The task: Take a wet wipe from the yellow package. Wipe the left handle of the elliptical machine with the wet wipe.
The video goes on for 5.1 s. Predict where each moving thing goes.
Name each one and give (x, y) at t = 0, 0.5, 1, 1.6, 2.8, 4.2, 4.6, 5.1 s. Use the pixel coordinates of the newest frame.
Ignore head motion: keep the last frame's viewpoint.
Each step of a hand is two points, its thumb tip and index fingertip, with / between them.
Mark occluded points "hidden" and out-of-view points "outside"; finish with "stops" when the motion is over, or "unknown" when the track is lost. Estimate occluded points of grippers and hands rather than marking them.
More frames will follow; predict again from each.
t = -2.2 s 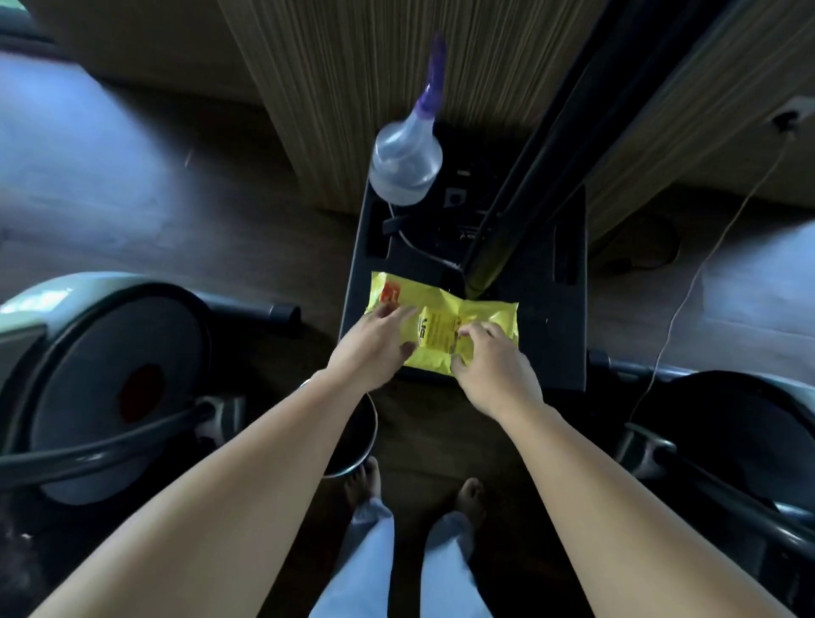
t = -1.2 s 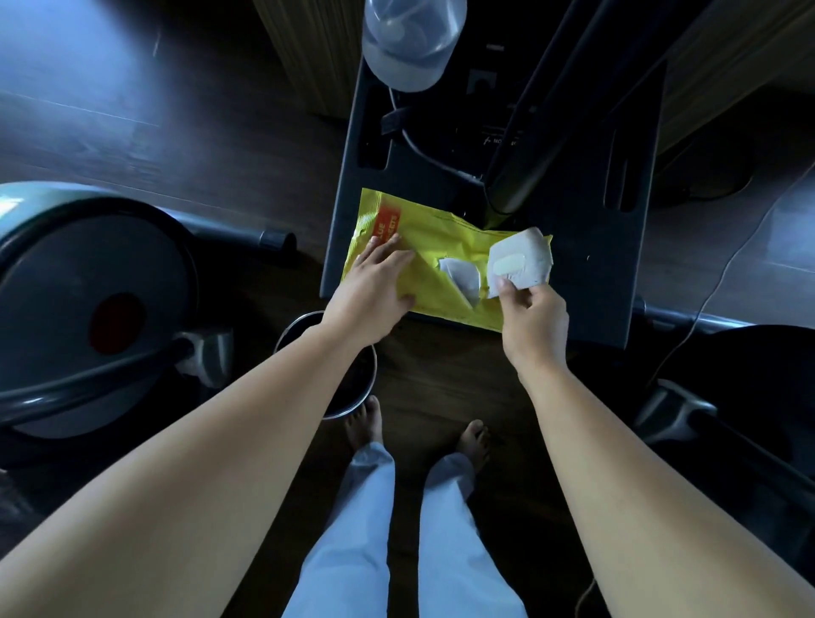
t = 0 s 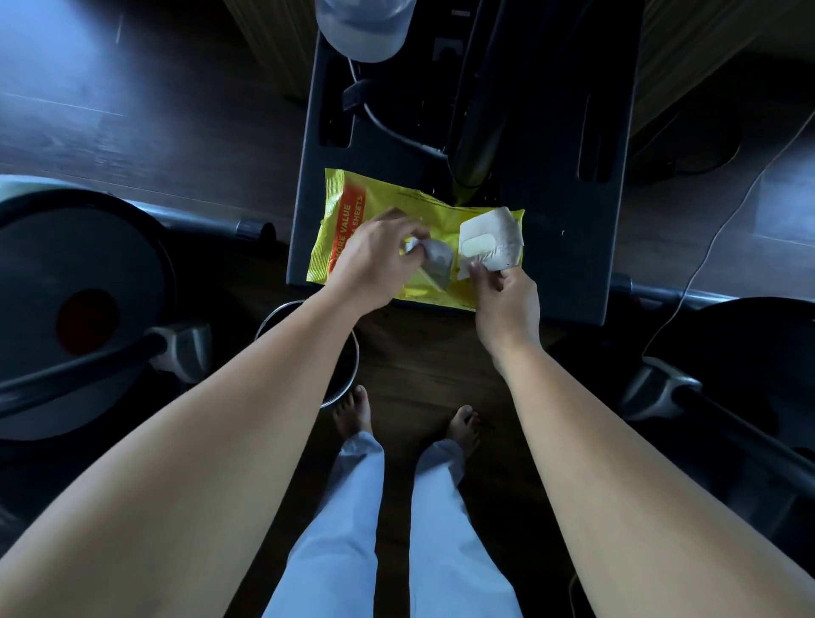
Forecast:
white wet wipe: (430, 256) (357, 219) (360, 236) (356, 236) (342, 226) hidden hidden hidden
left hand: (424, 245)/(425, 238) (375, 225)/(346, 228) (354, 247)/(380, 237) (362, 261)/(372, 224) (349, 242)/(355, 221) unknown
right hand: (477, 260)/(474, 268) (472, 262)/(471, 279) (415, 273)/(431, 248) (408, 263)/(406, 227) (412, 252)/(411, 210) unknown

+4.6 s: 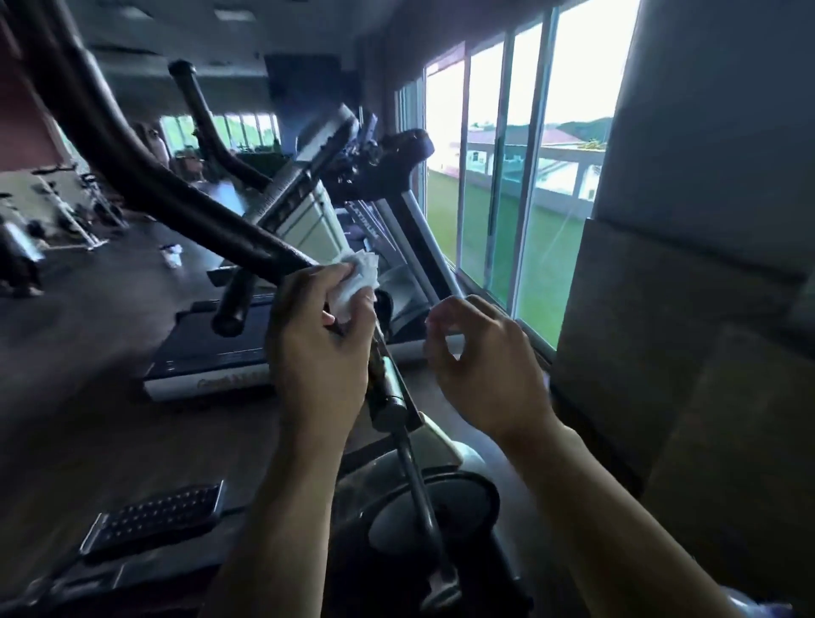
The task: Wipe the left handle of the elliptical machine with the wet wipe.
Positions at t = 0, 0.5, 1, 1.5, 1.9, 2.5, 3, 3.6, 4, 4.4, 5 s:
white wet wipe: (355, 282) (170, 201) (160, 201) (131, 179) (67, 75) (130, 173) (96, 165) (181, 237) (202, 251) (201, 250) (310, 310)
left hand: (360, 292)/(350, 270) (181, 211)/(157, 182) (163, 235)/(151, 197) (144, 208)/(125, 184) (73, 105)/(51, 72) (146, 191)/(124, 175) (105, 176)/(74, 163) (185, 235)/(163, 233) (212, 250)/(179, 243) (208, 249)/(179, 239) (319, 311)/(300, 307)
right hand: (435, 327)/(429, 330) (359, 279)/(347, 260) (266, 261)/(262, 228) (267, 268)/(259, 233) (265, 267)/(263, 234) (269, 265)/(265, 235) (273, 267)/(272, 241) (326, 280)/(318, 262) (324, 292)/(319, 271) (325, 291)/(321, 270) (336, 294)/(322, 271)

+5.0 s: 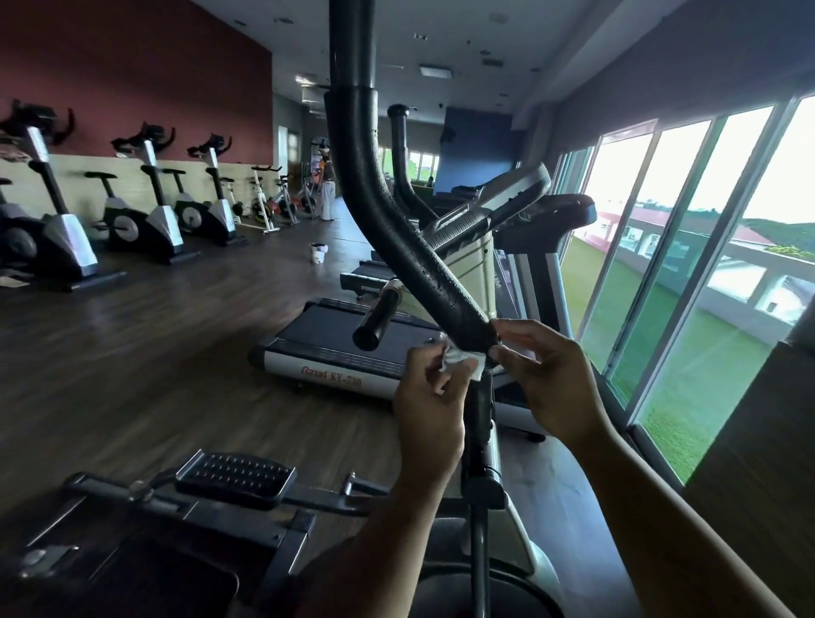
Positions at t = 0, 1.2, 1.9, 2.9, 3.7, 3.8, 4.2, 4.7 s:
white wet wipe: (462, 361) (428, 371) (498, 360) (499, 357) (488, 342) (487, 342) (447, 283) (449, 284)
left hand: (471, 364)/(453, 354) (437, 373)/(416, 343) (434, 312)/(415, 293) (443, 314)/(406, 253) (421, 301)/(386, 240) (415, 293)/(380, 233) (396, 263)/(363, 203) (376, 242)/(329, 167)
right hand: (491, 352)/(487, 326) (465, 405)/(471, 381) (504, 371)/(505, 376) (502, 366)/(508, 333) (485, 348)/(497, 321) (484, 348)/(495, 321) (445, 285)/(453, 265) (445, 286)/(453, 269)

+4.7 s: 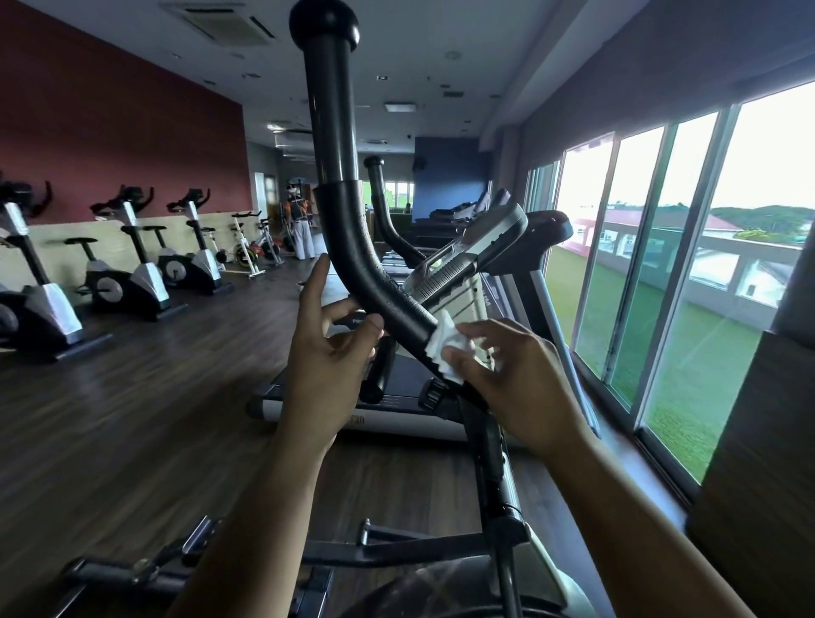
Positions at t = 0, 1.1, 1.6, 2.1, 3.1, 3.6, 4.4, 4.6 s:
white wet wipe: (450, 345) (371, 266) (386, 254) (406, 281) (509, 403) (506, 412) (437, 426) (404, 424)
left hand: (376, 316)/(324, 252) (329, 252)/(317, 208) (348, 268)/(319, 211) (368, 289)/(326, 226) (456, 361)/(385, 322) (445, 379)/(385, 326) (418, 436)/(432, 385) (405, 432)/(409, 415)
right hand: (446, 349)/(451, 329) (370, 262)/(374, 269) (384, 246)/(372, 256) (401, 282)/(397, 289) (505, 418)/(508, 388) (507, 410)/(506, 402) (444, 437)/(441, 420) (419, 427)/(420, 419)

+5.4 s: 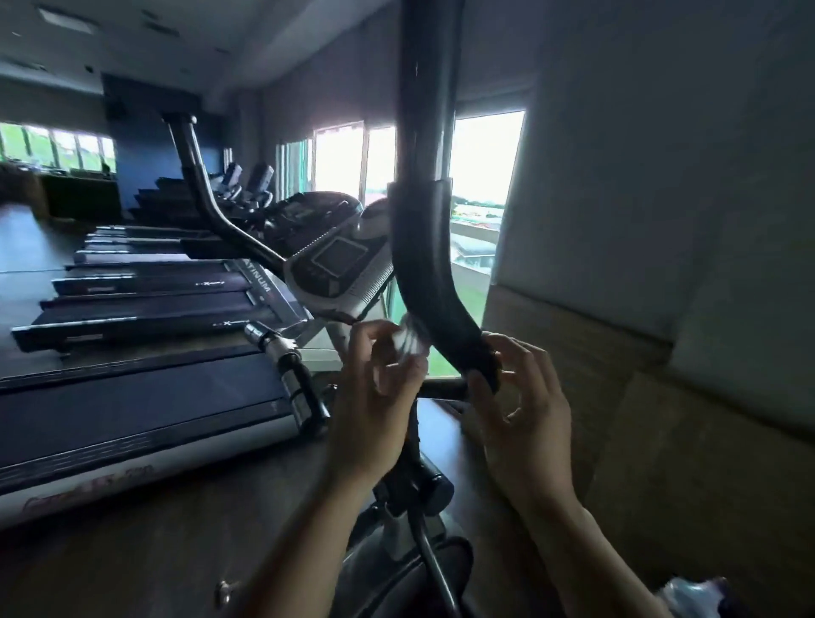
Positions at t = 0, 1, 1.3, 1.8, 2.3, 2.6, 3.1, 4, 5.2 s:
white wet wipe: (411, 339) (395, 219) (398, 290) (391, 238) (396, 298) (374, 233) (385, 261) (451, 355) (415, 254)
left hand: (427, 355)/(406, 341) (405, 224)/(374, 196) (414, 297)/(388, 269) (396, 252)/(382, 223) (406, 322)/(392, 281) (384, 262)/(363, 211) (391, 294)/(377, 253) (456, 372)/(454, 360) (416, 276)/(412, 241)
right hand: (475, 382)/(487, 343) (469, 336)/(462, 303) (458, 340)/(459, 305) (457, 344)/(465, 309) (438, 332)/(442, 307) (431, 328)/(440, 292) (427, 347)/(432, 302) (433, 345)/(447, 309) (420, 342)/(399, 295)

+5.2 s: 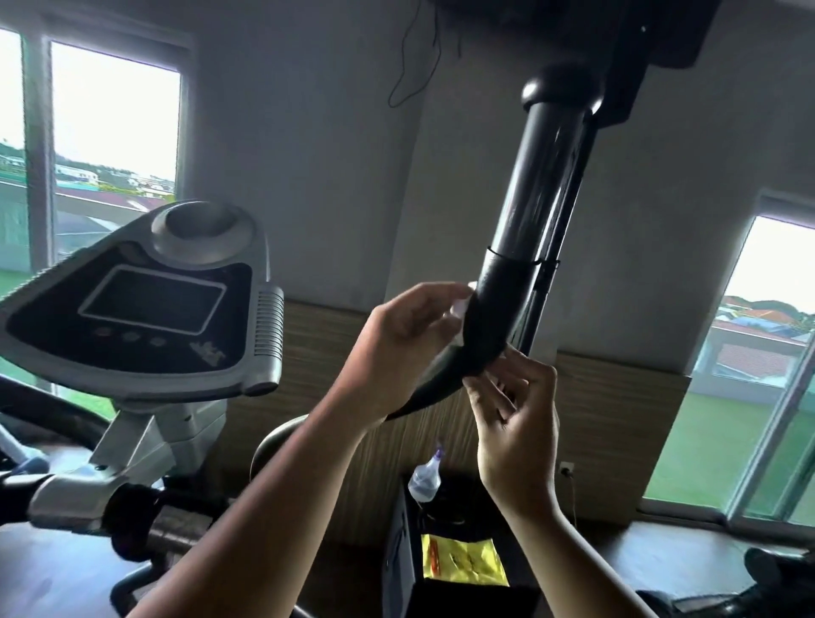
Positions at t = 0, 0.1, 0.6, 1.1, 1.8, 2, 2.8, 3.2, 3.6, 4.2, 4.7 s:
white wet wipe: (461, 308) (469, 287) (484, 272) (496, 258) (462, 346) (438, 377) (391, 399) (393, 400) (433, 385) (514, 289) (523, 286)
left hand: (450, 326)/(471, 299) (457, 305)/(480, 268) (491, 296)/(482, 254) (492, 273)/(492, 245) (477, 368)/(474, 347) (446, 395)/(446, 384) (398, 421)/(399, 390) (398, 421)/(407, 404) (447, 395)/(428, 367) (540, 297)/(498, 271) (540, 289)/(501, 270)
right hand: (465, 384)/(497, 352) (472, 379)/(502, 349) (506, 338)/(536, 293) (504, 338)/(535, 292) (507, 335)/(533, 298) (496, 355)/(518, 324) (486, 364)/(499, 347) (486, 365)/(501, 348) (491, 364)/(498, 351) (500, 342)/(503, 332) (497, 343)/(495, 328)

